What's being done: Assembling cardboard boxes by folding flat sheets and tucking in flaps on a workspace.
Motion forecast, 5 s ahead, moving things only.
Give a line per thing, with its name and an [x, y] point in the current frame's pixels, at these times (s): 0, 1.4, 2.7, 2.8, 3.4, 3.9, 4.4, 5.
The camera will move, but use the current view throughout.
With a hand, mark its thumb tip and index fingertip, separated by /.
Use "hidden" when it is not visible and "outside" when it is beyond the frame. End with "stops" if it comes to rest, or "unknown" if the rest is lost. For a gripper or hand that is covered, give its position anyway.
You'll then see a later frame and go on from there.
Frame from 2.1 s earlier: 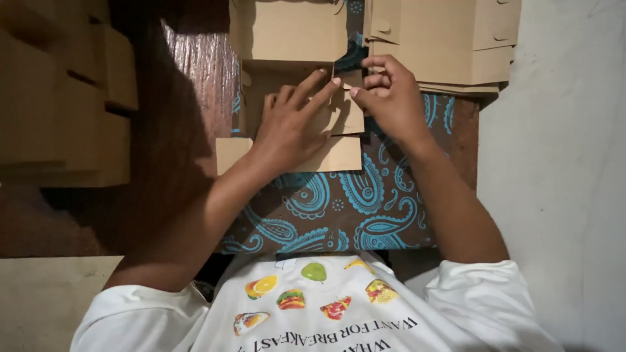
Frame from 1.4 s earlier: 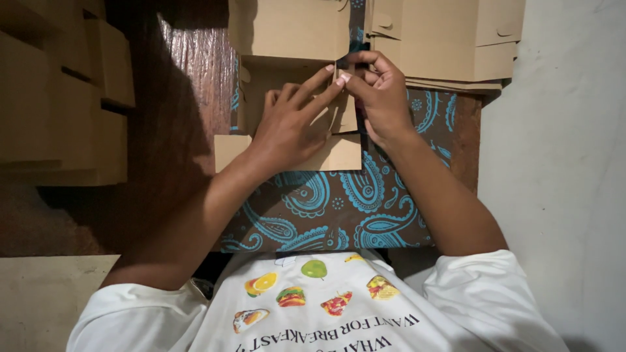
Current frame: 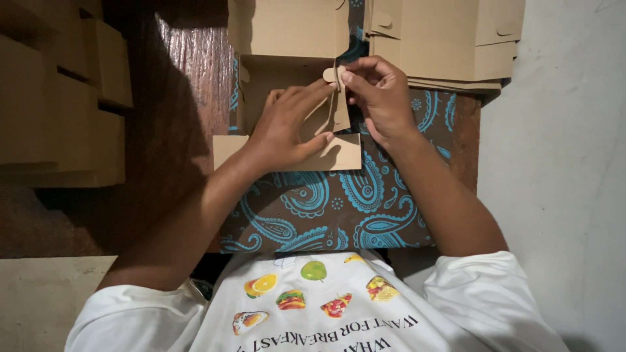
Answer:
brown cardboard box with scalloped lid: [290, 66] [290, 65] [288, 63] [286, 62] [286, 57] [290, 61] [290, 59] [280, 56]
left hand: [331, 135]/[335, 86] [334, 134]/[337, 85] [332, 126]/[309, 138] [339, 134]/[311, 135] [334, 131]/[323, 115] [329, 126]/[324, 103] [327, 123]/[322, 98] [319, 120]/[314, 95]
right hand: [342, 77]/[348, 67] [335, 74]/[339, 73] [333, 106]/[339, 68] [331, 112]/[338, 70] [334, 111]/[344, 82] [332, 123]/[349, 84] [336, 117]/[352, 86] [336, 117]/[342, 100]

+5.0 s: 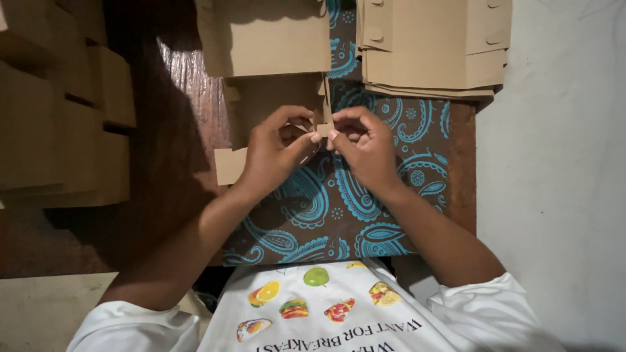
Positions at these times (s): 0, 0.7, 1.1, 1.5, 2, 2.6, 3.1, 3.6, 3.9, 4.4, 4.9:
brown cardboard box with scalloped lid: [274, 76] [272, 78] [265, 78] [264, 79] [268, 80] [272, 82] [284, 79] [311, 70] [306, 73] [312, 74] [311, 77]
left hand: [314, 135]/[308, 112] [315, 135]/[310, 113] [315, 132]/[312, 116] [315, 135]/[314, 121] [314, 135]/[320, 123] [320, 149]/[326, 127] [317, 150]/[321, 140] [279, 127]/[258, 118] [278, 128]/[267, 127] [282, 130]/[271, 132] [265, 126]/[255, 124]
right hand: [330, 131]/[335, 115] [329, 132]/[333, 122] [322, 136]/[324, 128] [322, 135]/[324, 127] [317, 136]/[323, 129] [320, 135]/[329, 127] [331, 136]/[340, 119] [362, 116]/[364, 100] [357, 112]/[357, 107] [279, 180]/[277, 170] [276, 177]/[271, 164]

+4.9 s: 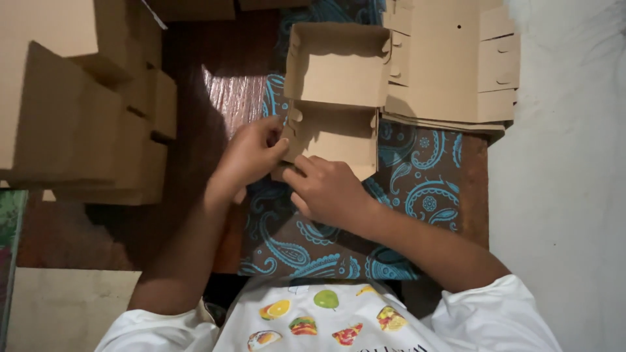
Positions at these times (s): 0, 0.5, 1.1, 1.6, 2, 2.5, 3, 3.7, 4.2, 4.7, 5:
brown cardboard box with scalloped lid: [335, 103] [340, 105] [350, 101] stops
left hand: [291, 143]/[282, 141] [282, 138]/[280, 134] [297, 140]/[297, 147] [304, 145]/[305, 143] [306, 145]/[307, 147] [307, 139]/[307, 140] [307, 144]/[304, 147] [313, 150]/[311, 151] [315, 152]/[309, 150] [310, 144]/[309, 136] [311, 147]/[307, 139]
right hand: [297, 191]/[294, 178] [316, 163]/[319, 161] [316, 158]/[304, 128] [314, 152]/[314, 133] [308, 152]/[316, 141] [324, 150]/[328, 124] [321, 155]/[321, 138] [317, 155]/[312, 139] [315, 157]/[308, 143] [316, 146]/[310, 130] [313, 151]/[309, 130]

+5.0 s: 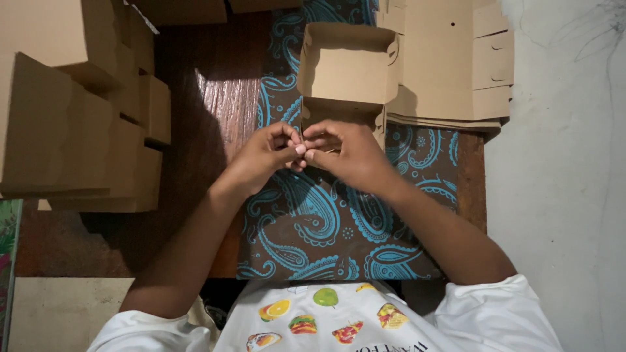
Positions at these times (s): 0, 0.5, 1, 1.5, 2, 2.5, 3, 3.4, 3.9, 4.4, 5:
brown cardboard box with scalloped lid: [344, 99] [344, 101] [340, 105] [337, 99] [325, 95] [325, 93] [323, 108] [318, 110] stops
left hand: [306, 149]/[302, 141] [305, 148]/[300, 141] [287, 120]/[273, 93] [313, 166]/[276, 80] [303, 145]/[258, 72] [301, 146]/[263, 71] [301, 145]/[263, 72] [298, 143]/[266, 76] [296, 143]/[277, 82] [290, 143]/[281, 85] [290, 126]/[283, 90]
right hand: [308, 153]/[303, 132] [305, 158]/[299, 139] [319, 142]/[309, 131] [384, 90]/[382, 51] [370, 91]/[369, 53] [372, 90]/[372, 52] [378, 98]/[363, 74] [374, 116]/[357, 87] [380, 122]/[355, 101] [369, 128]/[358, 120] [361, 112]/[368, 111]

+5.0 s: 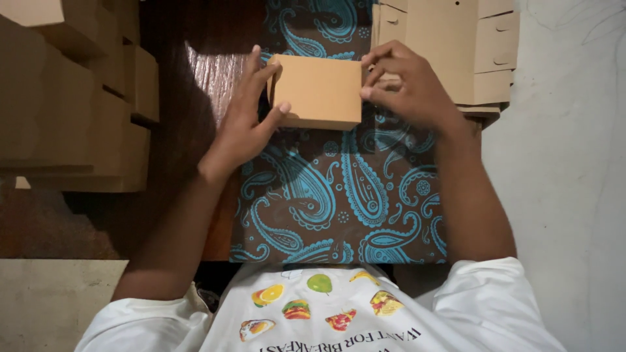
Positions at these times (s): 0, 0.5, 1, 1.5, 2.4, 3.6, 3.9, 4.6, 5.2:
brown cardboard box with scalloped lid: [316, 92] [317, 92] [305, 78] outside outside hidden hidden hidden hidden
flat die-cut cardboard sheet: [444, 27] [444, 27] [444, 27] [444, 27] [444, 27] [449, 32] [447, 22] [347, 101] [306, 146]
left hand: [287, 104]/[280, 65] [286, 106]/[278, 66] [280, 96]/[261, 48] [274, 92]/[281, 83] [269, 107]/[274, 92] [282, 99]/[290, 93] [281, 99]/[290, 93] [276, 93]/[262, 65] [278, 104]/[274, 81]
right hand: [362, 91]/[368, 91] [357, 88]/[362, 64] [350, 87]/[356, 56] outside unknown

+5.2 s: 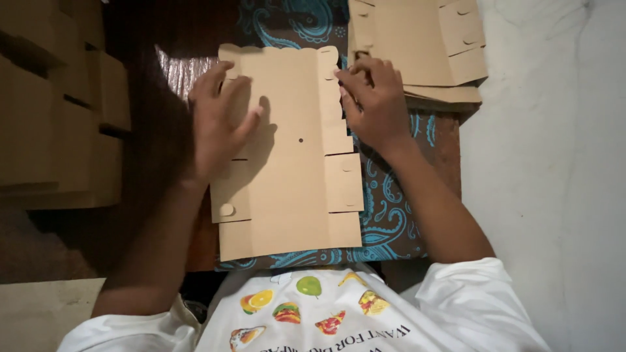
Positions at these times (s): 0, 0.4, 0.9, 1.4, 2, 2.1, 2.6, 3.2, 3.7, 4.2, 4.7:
flat die-cut cardboard sheet: [288, 149] [289, 145] [285, 125] [282, 128] [283, 128] [283, 127] [284, 108] [272, 84] [269, 92] stops
left hand: [256, 107]/[251, 83] [269, 115]/[258, 95] [282, 69]/[261, 38] [280, 72]/[274, 45] [276, 78]/[263, 43] [265, 71]/[253, 47] [293, 105]/[292, 83] [283, 99]/[269, 108] [278, 84]/[269, 63] [287, 91]/[255, 39] [251, 62]/[223, 35]
right hand: [345, 89]/[339, 72] [344, 77]/[346, 69] [279, 58]/[287, 7] [283, 67]/[284, 51] [292, 73]/[298, 55] [304, 66]/[314, 58] [321, 24]/[311, 20] [314, 44]/[312, 49] [290, 89]/[281, 58] [281, 69]/[273, 39] [287, 115]/[268, 38]

